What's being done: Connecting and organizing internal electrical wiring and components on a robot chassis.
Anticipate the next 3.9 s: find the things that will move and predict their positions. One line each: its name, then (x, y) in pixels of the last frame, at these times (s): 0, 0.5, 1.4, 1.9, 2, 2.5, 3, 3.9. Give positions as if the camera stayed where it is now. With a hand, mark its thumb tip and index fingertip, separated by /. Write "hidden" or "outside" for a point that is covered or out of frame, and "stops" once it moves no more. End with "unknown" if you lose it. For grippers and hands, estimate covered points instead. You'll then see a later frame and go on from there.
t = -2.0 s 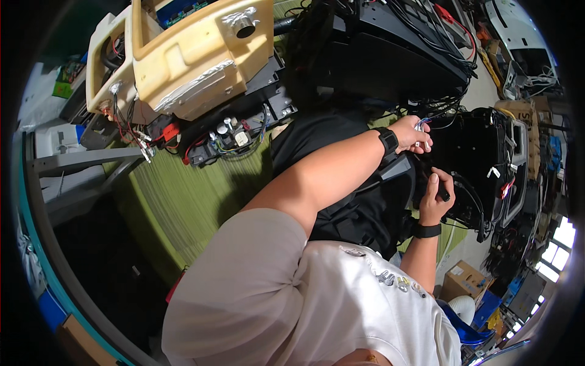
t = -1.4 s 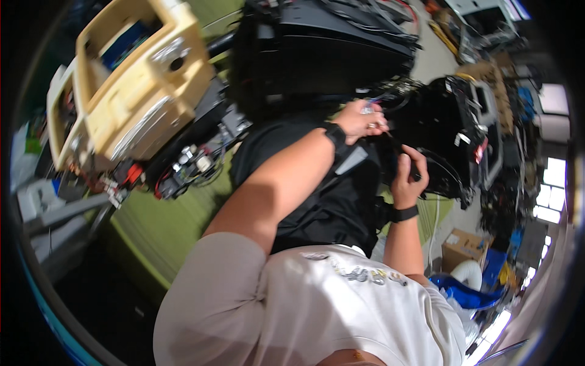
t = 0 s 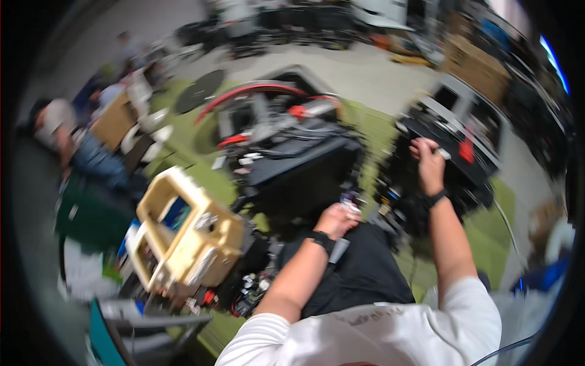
black precision screwdriver: (407, 160) (402, 128) (405, 187) (393, 192) (390, 189) (396, 202) (397, 206) (388, 201)
wire bundle with white connectors: (350, 206) (353, 206) (353, 196) (344, 193) (342, 192) (348, 198) (352, 196) (348, 198)
left hand: (352, 207)/(355, 205) (349, 200)/(356, 198) (356, 193)/(356, 196) (349, 195)/(349, 190) (349, 194)/(347, 190) (360, 197)/(356, 195) (363, 195)/(364, 194) (350, 191)/(356, 190)
right hand: (424, 144)/(418, 145) (398, 129)/(401, 122) (419, 179)/(407, 180) (390, 184)/(389, 185) (388, 182)/(386, 182) (390, 196)/(392, 197) (390, 200)/(392, 199) (395, 194)/(387, 194)

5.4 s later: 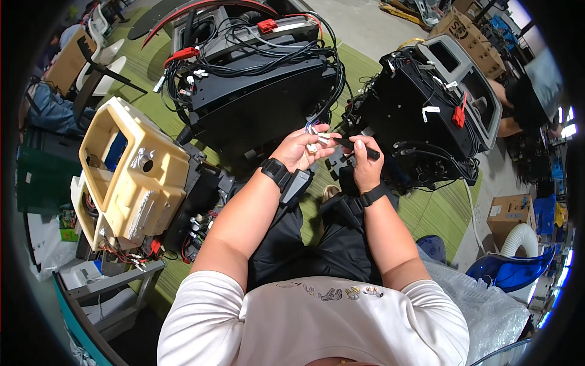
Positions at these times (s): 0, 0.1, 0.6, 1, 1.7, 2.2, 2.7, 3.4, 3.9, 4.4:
right hand: (358, 140)/(351, 140) (362, 141)/(355, 141) (360, 144)/(353, 145) (361, 144)/(355, 144) (358, 145)/(353, 145) (351, 152)/(347, 149) (357, 148)/(353, 144) (356, 151)/(350, 149) (349, 151)/(346, 149) (352, 148)/(349, 145)

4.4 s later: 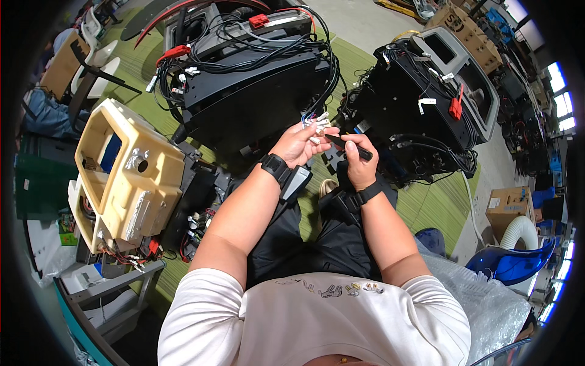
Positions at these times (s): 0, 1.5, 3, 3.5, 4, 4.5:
black precision screwdriver: (348, 146) (356, 147) (360, 148) (350, 149) (335, 145) (331, 143)
wire bundle with white connectors: (316, 124) (315, 125) (309, 131) (308, 134) (296, 128) (292, 125)
left hand: (314, 121)/(327, 123) (314, 121)/(322, 124) (311, 124)/(315, 128) (311, 129)/(314, 131) (305, 127)/(304, 128) (300, 124)/(299, 123)
right hand: (347, 142)/(344, 139) (359, 141)/(353, 138) (361, 143)/(354, 140) (352, 144)/(347, 141) (329, 144)/(326, 140) (323, 143)/(322, 139)

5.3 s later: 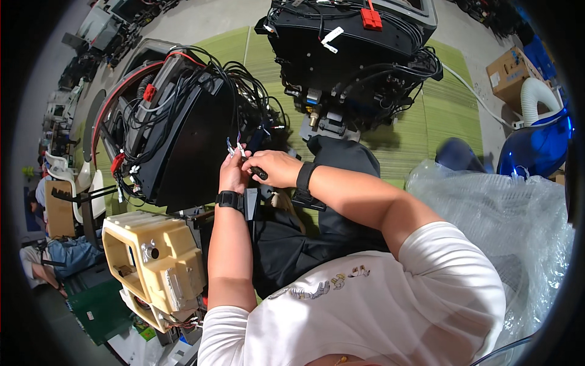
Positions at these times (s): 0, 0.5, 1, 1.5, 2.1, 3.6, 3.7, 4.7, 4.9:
black precision screwdriver: (256, 170) (278, 150) (311, 100) (315, 93) (291, 107) (286, 108) (285, 108) stops
wire bundle with white connectors: (237, 149) (254, 141) (260, 143) (266, 139) (237, 139) stops
left hand: (236, 149)/(244, 146) (246, 155)/(245, 153) (277, 146)/(267, 142) (292, 124)/(292, 124) (251, 127)/(249, 123) (250, 130)/(251, 125) (250, 130)/(251, 125) (263, 129)/(259, 126) (259, 128)/(256, 125)
right hand: (255, 178)/(248, 170) (272, 155)/(274, 152) (305, 92)/(299, 100) (308, 86)/(302, 92) (290, 97)/(284, 104) (285, 99)/(281, 105) (284, 99)/(280, 105) (280, 104)/(279, 109) (276, 107)/(276, 111)

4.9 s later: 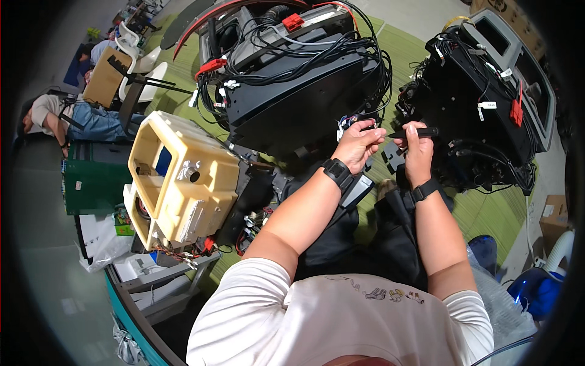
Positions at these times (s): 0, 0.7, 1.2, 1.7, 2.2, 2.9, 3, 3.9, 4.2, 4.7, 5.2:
black precision screwdriver: (412, 134) (410, 133) (412, 136) (409, 140) (383, 145) (363, 163) (366, 162) (368, 165) (361, 172) (333, 167) (334, 164)
wire bundle with white connectors: (349, 125) (364, 123) (369, 124) (366, 123) (355, 127) (357, 128) (358, 129) (355, 133) (356, 134) (348, 130) (347, 131)
left hand: (379, 130)/(373, 123) (373, 127)/(375, 128) (370, 122)/(374, 127) (368, 120)/(374, 125) (349, 123)/(351, 125) (342, 132)/(344, 132) (345, 134)/(347, 135) (343, 147)/(345, 148) (341, 142)/(343, 143) (324, 131)/(327, 131) (323, 128)/(325, 127)
right hand: (411, 126)/(405, 127) (408, 126)/(403, 126) (407, 129)/(405, 128) (402, 132)/(402, 132) (373, 143)/(372, 139) (356, 162)/(358, 158) (358, 162)/(359, 159) (363, 167)/(362, 161) (355, 173)/(355, 165) (327, 166)/(332, 155) (330, 162)/(334, 153)

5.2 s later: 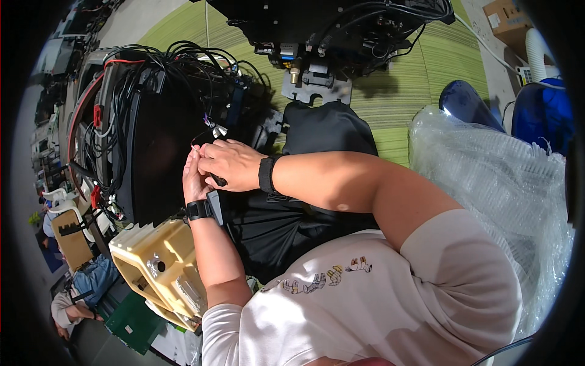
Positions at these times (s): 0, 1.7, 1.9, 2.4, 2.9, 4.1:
black precision screwdriver: (217, 178) (224, 155) (225, 156) (226, 153) (225, 153) (244, 125)
left hand: (195, 151)/(198, 146) (207, 146)/(212, 143) (207, 145)/(212, 143) (203, 145)/(207, 141) (203, 144)/(208, 140) (208, 145)/(211, 144)
right hand: (211, 181)/(208, 170) (215, 162)/(218, 156) (216, 165)/(218, 158) (215, 163)/(215, 155) (215, 161)/(215, 155) (228, 131)/(228, 126)

